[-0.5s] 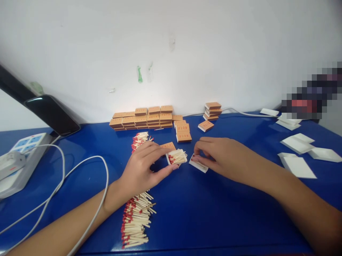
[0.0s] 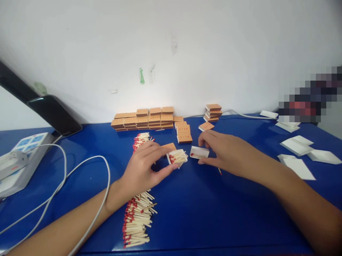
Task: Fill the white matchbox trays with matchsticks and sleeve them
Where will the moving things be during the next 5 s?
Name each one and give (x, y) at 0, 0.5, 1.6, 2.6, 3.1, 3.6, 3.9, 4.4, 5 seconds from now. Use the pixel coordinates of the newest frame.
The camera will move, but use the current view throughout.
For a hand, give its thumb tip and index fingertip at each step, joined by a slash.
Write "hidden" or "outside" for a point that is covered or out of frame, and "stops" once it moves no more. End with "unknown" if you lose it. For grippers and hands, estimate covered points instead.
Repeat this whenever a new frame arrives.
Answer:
empty white matchbox tray: (199, 153) (201, 164) (212, 127) hidden hidden (229, 136) stops
orange matchbox with white end: (206, 127) (206, 127) (206, 127) (206, 129) (199, 124) (193, 122) (193, 123) (194, 125) (194, 127)
orange matchbox sleeve: (178, 119) (178, 119) (178, 119) (178, 119) (178, 119) (178, 119) (177, 117) (181, 128) (187, 106)
orange matchbox sleeve: (183, 130) (183, 130) (183, 130) (183, 130) (183, 130) (183, 130) (183, 130) (183, 139) (182, 140)
orange matchbox sleeve: (185, 138) (185, 138) (185, 138) (185, 138) (185, 138) (185, 138) (185, 138) (184, 148) (183, 148)
orange matchbox sleeve: (181, 124) (181, 124) (181, 124) (181, 124) (181, 124) (181, 124) (181, 124) (181, 131) (184, 134)
right hand: (202, 160)/(203, 151) (202, 164)/(204, 162) (212, 132)/(213, 131) (207, 131)/(201, 125) (199, 130)/(197, 126) (190, 123)/(189, 120) (179, 117)/(176, 118) (179, 131)/(179, 129) (184, 115)/(184, 111)

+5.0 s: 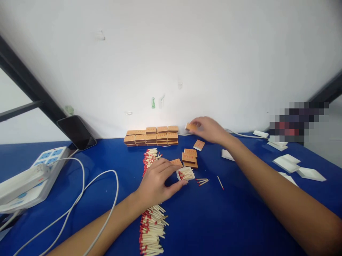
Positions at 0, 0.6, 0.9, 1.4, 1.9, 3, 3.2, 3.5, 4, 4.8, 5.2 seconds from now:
white tray filled with matches: (185, 174) (184, 173) (184, 173) (184, 173) (184, 174) (181, 169) (182, 169) (182, 169) (182, 166) (183, 169) (183, 169)
orange matchbox with white end: (199, 145) (199, 145) (199, 145) (199, 145) (190, 142) (183, 136) stops
orange matchbox sleeve: (191, 127) (193, 140) (214, 154) stops
few red-tipped matchsticks: (203, 181) (203, 181) (203, 181) (203, 181) (203, 181) (203, 181) (203, 181) (201, 181) (201, 173) stops
left hand: (186, 183)/(185, 168) (185, 182)/(184, 167) (185, 180)/(185, 166) (185, 180)/(185, 166) (186, 182)/(184, 167) (183, 176)/(183, 161) (183, 176)/(182, 161) (183, 176)/(182, 162) (181, 173)/(180, 161) (182, 175)/(182, 161) (183, 176)/(184, 161)
right hand: (189, 134)/(188, 130) (194, 145)/(192, 139) (214, 153)/(213, 146) (216, 151)/(210, 144) (195, 143)/(192, 142) (185, 138)/(186, 137) (197, 160)/(198, 160) (203, 182)/(208, 181) (206, 175)/(211, 177) (203, 174)/(204, 173) (202, 174)/(203, 172)

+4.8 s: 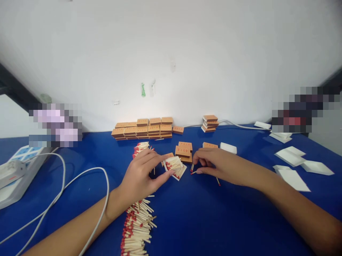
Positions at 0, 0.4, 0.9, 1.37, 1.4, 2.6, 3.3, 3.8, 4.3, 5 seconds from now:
white tray filled with matches: (173, 164) (173, 164) (173, 164) (179, 170) (179, 171) (179, 170) (184, 191) (183, 184) (183, 181) (181, 175)
few red-tipped matchsticks: (193, 169) (193, 168) (193, 169) (182, 166) (182, 167) hidden hidden hidden hidden hidden
left hand: (173, 170)/(173, 155) (173, 171)/(174, 155) (173, 171)/(175, 155) (180, 180)/(179, 164) (180, 180)/(179, 164) (177, 179)/(178, 164) (185, 201)/(184, 182) (183, 196)/(181, 175) (182, 191)/(182, 170) (180, 186)/(180, 159)
right hand: (197, 169)/(198, 168) (196, 169)/(197, 167) (198, 167)/(203, 171) (186, 166)/(188, 169) (185, 167)/(187, 170) (218, 178)/(219, 177) (196, 166)/(200, 165) (195, 164)/(200, 168) (195, 163)/(198, 167) (187, 170)/(189, 173)

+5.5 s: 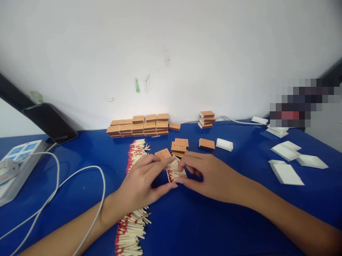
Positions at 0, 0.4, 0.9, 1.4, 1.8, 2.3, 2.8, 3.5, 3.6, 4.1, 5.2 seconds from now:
white tray filled with matches: (176, 175) (176, 175) (173, 169) (167, 157) (166, 157) (165, 156) (167, 157) (165, 157) (166, 156) (167, 159) (168, 157)
orange matchbox sleeve: (178, 147) (178, 147) (178, 147) (184, 146) (183, 150) (190, 164) (191, 163) (191, 166) (191, 167) (200, 182) (187, 157)
left hand: (175, 185)/(175, 158) (175, 184)/(175, 158) (172, 178)/(171, 155) (166, 165)/(164, 152) (166, 166)/(164, 152) (165, 164)/(163, 148) (166, 164)/(164, 149) (165, 164)/(164, 151) stops
right hand: (181, 176)/(183, 175) (185, 171)/(185, 175) (192, 148)/(191, 141) (190, 152)/(186, 143) (189, 157)/(185, 145) (182, 168)/(171, 150) (184, 168)/(171, 154) (192, 175)/(188, 162) (190, 175)/(186, 159) (212, 188)/(195, 177) (185, 166)/(184, 152)

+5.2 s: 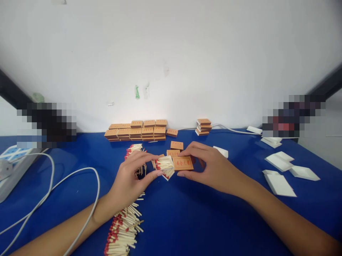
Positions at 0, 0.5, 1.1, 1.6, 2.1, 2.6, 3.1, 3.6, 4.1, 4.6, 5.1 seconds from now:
white tray filled with matches: (164, 164) (165, 165) (163, 195) (165, 179) (159, 169) (158, 171) (161, 168) (162, 164) (162, 167) (163, 167) (165, 175)
orange matchbox sleeve: (183, 164) (182, 161) (173, 190) (176, 178) (169, 166) (168, 167) (172, 164) (174, 160) (174, 162) (172, 163) (172, 165)
left hand: (162, 171)/(161, 159) (164, 174)/(163, 160) (169, 214)/(170, 169) (170, 194)/(167, 168) (165, 178)/(162, 162) (165, 180)/(162, 163) (166, 179)/(163, 159) (159, 168)/(157, 161) (156, 166)/(162, 161) (158, 166)/(161, 162) (166, 180)/(164, 158)
right hand: (180, 173)/(180, 159) (178, 171)/(176, 155) (169, 204)/(161, 184) (171, 189)/(165, 171) (171, 175)/(175, 161) (170, 176)/(174, 166) (174, 167)/(179, 167) (174, 164)/(182, 165) (174, 164)/(182, 165) (176, 163)/(179, 156) (178, 160)/(173, 151)

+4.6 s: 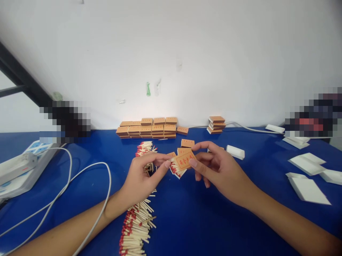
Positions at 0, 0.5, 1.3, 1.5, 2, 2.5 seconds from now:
white tray filled with matches: (175, 164) (178, 172) hidden hidden hidden hidden
orange matchbox sleeve: (185, 160) (186, 162) (178, 164) (179, 162) (133, 124) (132, 120)
left hand: (170, 163)/(173, 159) (179, 178)/(177, 155) (180, 173)/(179, 157) (182, 171)/(180, 153) (136, 125)/(130, 121) (140, 122)/(135, 116)
right hand: (190, 160)/(192, 153) (192, 158)/(185, 148) (184, 170)/(185, 163) (187, 166)/(189, 161) (199, 156)/(195, 156) (205, 149)/(200, 150)

